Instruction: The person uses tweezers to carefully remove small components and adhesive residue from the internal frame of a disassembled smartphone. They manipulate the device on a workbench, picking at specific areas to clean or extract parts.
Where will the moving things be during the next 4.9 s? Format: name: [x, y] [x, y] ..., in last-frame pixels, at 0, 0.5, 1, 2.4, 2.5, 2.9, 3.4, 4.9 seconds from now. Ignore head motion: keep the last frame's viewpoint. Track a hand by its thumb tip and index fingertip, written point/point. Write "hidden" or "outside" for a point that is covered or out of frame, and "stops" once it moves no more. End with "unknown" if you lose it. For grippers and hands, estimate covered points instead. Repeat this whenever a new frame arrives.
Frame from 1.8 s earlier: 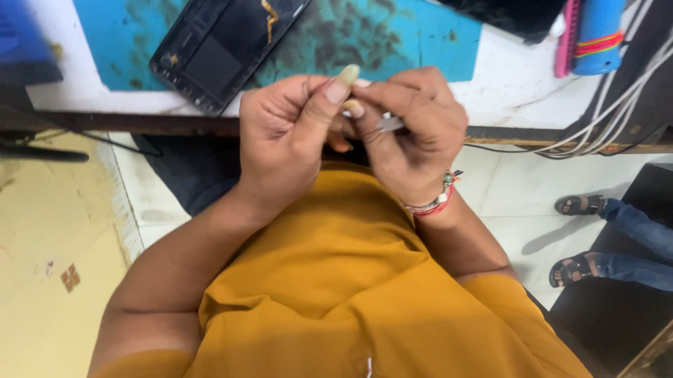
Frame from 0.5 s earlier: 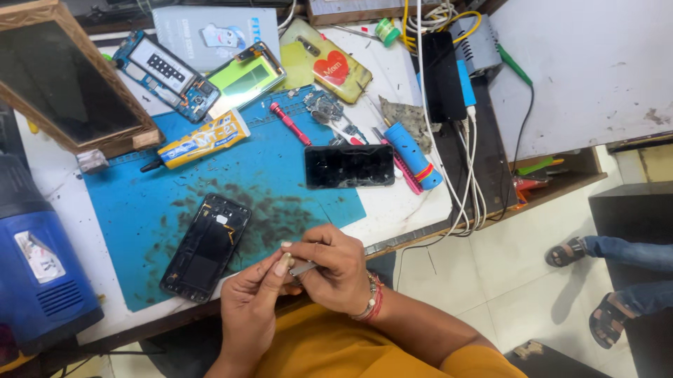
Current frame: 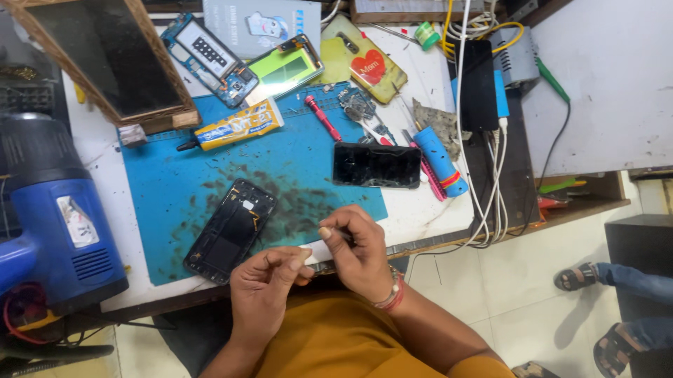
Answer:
black smartphone inner frame: [230, 232] [230, 232] [230, 232] [230, 232] [230, 232] [230, 232] [241, 224] [269, 240]
metal tweezers: [343, 235] [347, 241] [351, 247] [354, 237] [352, 238] [319, 213] [353, 212] [402, 210]
left hand: [295, 257]/[305, 252] [304, 253]/[307, 246] [296, 244]/[306, 246] [303, 245]/[305, 243] [303, 246]/[306, 244] [294, 275]/[283, 284] [259, 246]/[212, 216] [271, 269]/[243, 218]
right hand: [323, 232]/[323, 226] [314, 249]/[304, 240] [326, 244]/[324, 231] [325, 246]/[335, 226] [327, 243]/[338, 228] [317, 213]/[319, 207] [329, 208]/[337, 209] [402, 204]/[376, 212]

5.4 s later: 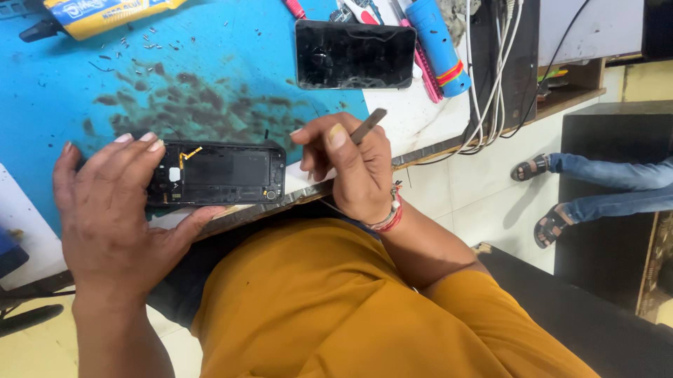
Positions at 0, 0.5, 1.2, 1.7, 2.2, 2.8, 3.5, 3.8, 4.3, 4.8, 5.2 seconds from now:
metal tweezers: [352, 140] [348, 148] [298, 186] [285, 189] [287, 192] [293, 205] [291, 200] [291, 199] [292, 201] [293, 199] [301, 172]
left hand: [218, 208]/[159, 150] [216, 209]/[155, 149] [247, 216]/[235, 207] [229, 225]/[213, 221] [230, 234]/[208, 231] [238, 228]/[228, 222] [247, 236]/[213, 238] [240, 233]/[206, 243] [230, 222]/[215, 219] [246, 233]/[217, 232] [231, 226]/[187, 233]
right hand: [336, 129]/[303, 142] [323, 139]/[300, 147] [292, 181]/[268, 189] [268, 198]/[258, 190] [277, 205]/[275, 188] [278, 218]/[278, 210] [280, 210]/[279, 200] [288, 201]/[288, 190] [280, 212]/[281, 199] [281, 208]/[283, 196] [291, 187]/[287, 167]

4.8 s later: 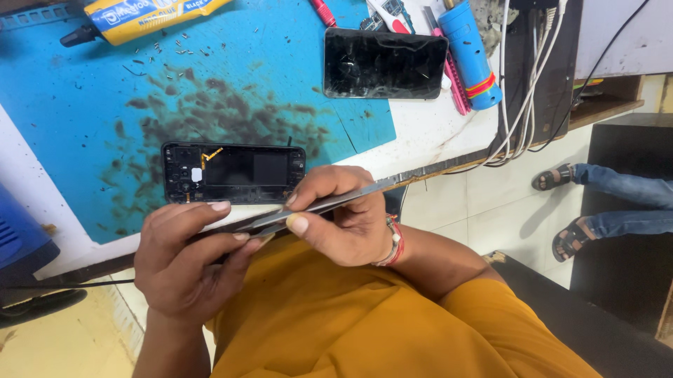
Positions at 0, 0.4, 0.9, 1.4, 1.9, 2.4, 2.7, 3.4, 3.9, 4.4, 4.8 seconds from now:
black smartphone inner frame: [233, 174] [233, 174] [237, 176] [239, 175] [238, 175] [239, 175] [237, 174] [215, 181] [206, 182] stops
metal tweezers: [310, 208] [320, 181] [301, 181] [298, 185] [297, 185] [297, 186] [296, 185] [285, 187] [277, 187] [273, 181] [267, 179]
left hand: [262, 238]/[234, 236] [247, 230]/[205, 235] [248, 209]/[181, 148] [248, 207]/[181, 148] [249, 207]/[180, 147] [249, 206]/[180, 146] [249, 206]/[179, 146] [247, 206]/[168, 147] [246, 210]/[165, 148] [244, 210]/[169, 150] [246, 204]/[186, 154]
right hand: [298, 216]/[300, 204] [309, 195]/[306, 175] [279, 185]/[288, 168] [273, 189]/[283, 168] [273, 191]/[283, 170] [274, 191]/[281, 170] [273, 189]/[281, 169] [258, 184]/[258, 170] [254, 180]/[252, 173] [250, 174]/[248, 166] [244, 171]/[245, 162]

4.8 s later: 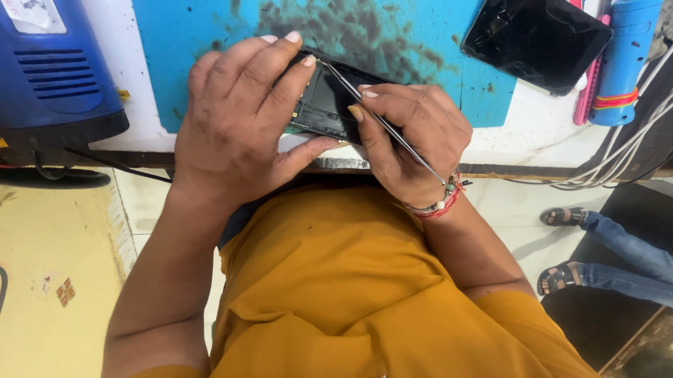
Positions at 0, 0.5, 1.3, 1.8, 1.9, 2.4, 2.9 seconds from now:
black smartphone inner frame: [331, 101] [333, 97] [336, 99] [355, 96] stops
metal tweezers: [383, 123] [381, 124] [401, 122] [397, 131] [393, 129] [383, 132] [378, 128]
left hand: [335, 143]/[308, 62] [334, 141]/[306, 64] [322, 148]/[306, 68] [329, 150]/[311, 83] stops
right hand: [357, 105]/[372, 96] [355, 105]/[368, 98] [375, 106]/[392, 96] [371, 105]/[387, 110] [367, 106]/[382, 110] [357, 106]/[370, 111] [357, 104]/[370, 109]

